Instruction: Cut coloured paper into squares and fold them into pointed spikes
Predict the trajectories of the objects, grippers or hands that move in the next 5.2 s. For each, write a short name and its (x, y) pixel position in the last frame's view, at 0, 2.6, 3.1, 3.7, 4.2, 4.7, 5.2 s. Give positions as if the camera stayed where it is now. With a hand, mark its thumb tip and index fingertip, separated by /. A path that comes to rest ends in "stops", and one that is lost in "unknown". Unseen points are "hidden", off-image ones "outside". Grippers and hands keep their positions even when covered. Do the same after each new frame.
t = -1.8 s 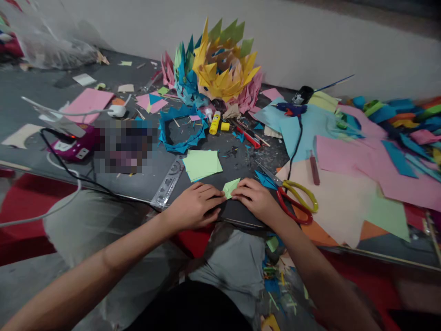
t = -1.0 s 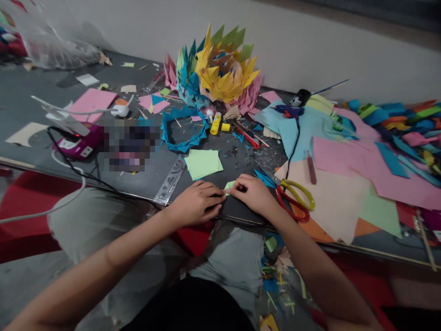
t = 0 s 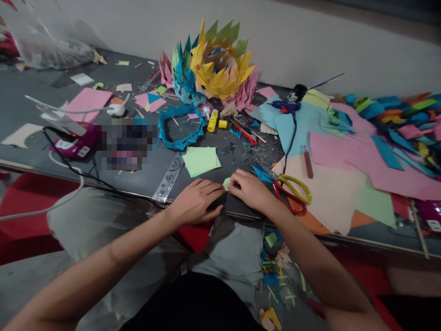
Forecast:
light green folded paper diamond: (227, 184) (238, 168) stops
light green paper square: (201, 161) (201, 161) (201, 161) (197, 164) (223, 184) (224, 191) (223, 188)

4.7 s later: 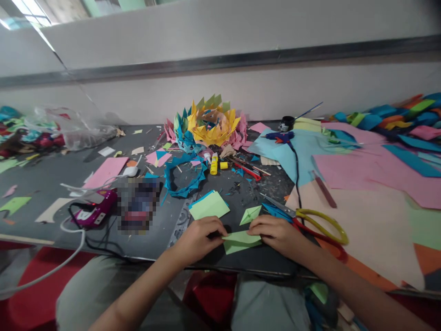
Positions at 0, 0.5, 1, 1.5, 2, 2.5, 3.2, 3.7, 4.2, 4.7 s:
light green paper square: (242, 241) (240, 237) (240, 238) (239, 236) (239, 238) (239, 238) (241, 237) (239, 236) (232, 242) (202, 201)
left hand: (225, 237)/(228, 239) (225, 238)/(228, 231) (219, 235)/(230, 238) (222, 233)/(233, 228) (221, 234)/(231, 237) (222, 241)/(230, 236) (225, 248)/(233, 238) (208, 247)/(230, 234) (220, 248)/(226, 232) (198, 213)/(199, 218)
right hand: (263, 230)/(247, 237) (256, 231)/(248, 235) (257, 233)/(242, 234) (249, 229)/(239, 228) (258, 238)/(244, 236) (260, 241)/(245, 240) (254, 239)/(244, 242) (262, 241)/(246, 240) (270, 235)/(252, 235) (236, 251)/(228, 237)

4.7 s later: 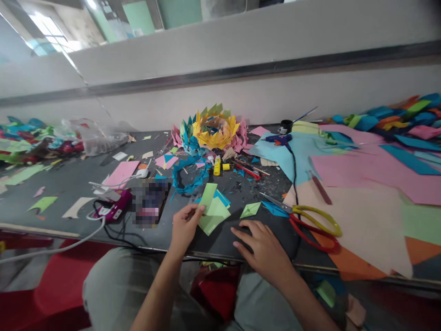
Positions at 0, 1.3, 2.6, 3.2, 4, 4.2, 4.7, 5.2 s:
light green paper square: (207, 199) (239, 234) (242, 236) (243, 240) stops
left hand: (204, 208)/(205, 212) (228, 244)/(231, 250) (236, 234)/(238, 228) (232, 226)/(231, 233) (237, 233)/(239, 230) (236, 236)/(239, 234) (236, 236)/(238, 235) (247, 251)/(244, 228)
right hand: (237, 242)/(230, 230) (249, 252)/(244, 260) (244, 235)/(246, 243) (246, 226)/(254, 237) (249, 232)/(240, 228) (248, 233)/(239, 229) (247, 233)/(240, 230) (254, 240)/(248, 240)

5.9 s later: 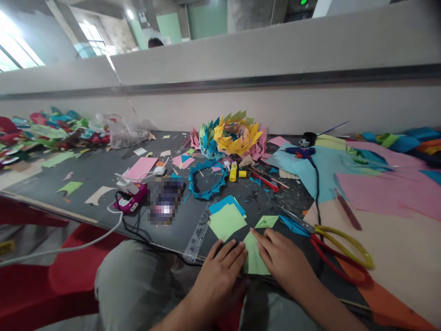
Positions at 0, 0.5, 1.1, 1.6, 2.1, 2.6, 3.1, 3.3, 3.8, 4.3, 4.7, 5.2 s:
light green paper square: (256, 255) (260, 261) (262, 246) (259, 250) (257, 255) stops
left hand: (250, 282)/(250, 255) (250, 253)/(251, 251) (250, 233)/(252, 237) (252, 234)/(248, 244) (248, 237)/(250, 239) (250, 242)/(253, 239) (251, 249)/(256, 245) (251, 250)/(255, 248) (258, 253)/(257, 245) (271, 281)/(261, 245) (262, 288)/(255, 250) (250, 281)/(254, 246)
right hand: (259, 244)/(250, 230) (269, 255)/(262, 238) (272, 244)/(268, 237) (266, 235)/(272, 246) (264, 242)/(258, 243) (262, 246)/(254, 246) (261, 249)/(254, 248) (261, 248)/(254, 248) (261, 249)/(253, 249) (268, 251)/(254, 241) (267, 249)/(252, 237) (265, 242)/(257, 229)

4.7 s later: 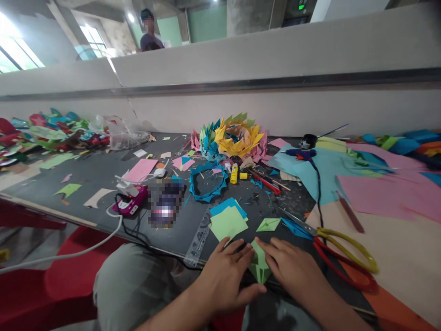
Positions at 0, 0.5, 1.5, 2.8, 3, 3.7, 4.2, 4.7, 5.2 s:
light green paper square: (260, 262) (261, 261) (264, 250) (261, 255) (260, 256) (259, 257) (262, 257) (264, 246) (263, 247)
left hand: (267, 292)/(258, 253) (253, 285)/(258, 249) (251, 240)/(255, 236) (246, 246)/(249, 248) (245, 248)/(248, 248) (243, 248)/(247, 249) (243, 255)/(248, 249) (260, 261)/(248, 259) (255, 256)/(255, 259)
right hand: (270, 252)/(255, 239) (269, 245)/(260, 231) (270, 243)/(265, 244) (264, 249)/(254, 247) (265, 251)/(256, 250) (264, 258)/(255, 255) (282, 260)/(268, 255) (269, 263)/(260, 259) (266, 253)/(265, 261)

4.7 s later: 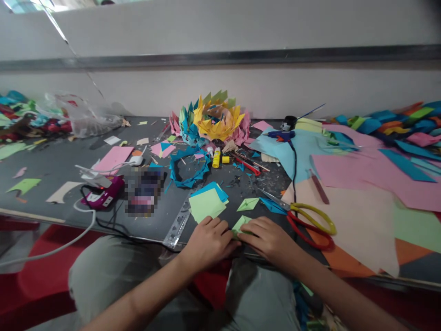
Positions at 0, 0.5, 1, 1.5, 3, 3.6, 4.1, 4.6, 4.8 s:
left hand: (238, 239)/(227, 239) (234, 236)/(234, 238) (234, 239)/(236, 234) (234, 243)/(236, 241) (240, 228)/(235, 214) (229, 228)/(232, 228) (229, 228)/(234, 231) (228, 237)/(232, 230) (234, 236)/(230, 233)
right hand: (245, 241)/(238, 238) (243, 232)/(242, 239) (245, 229)/(246, 234) (245, 229)/(245, 233) (243, 223)/(240, 223) (240, 222)/(233, 221) (248, 228)/(236, 227) (254, 225)/(241, 222) (261, 224)/(250, 219)

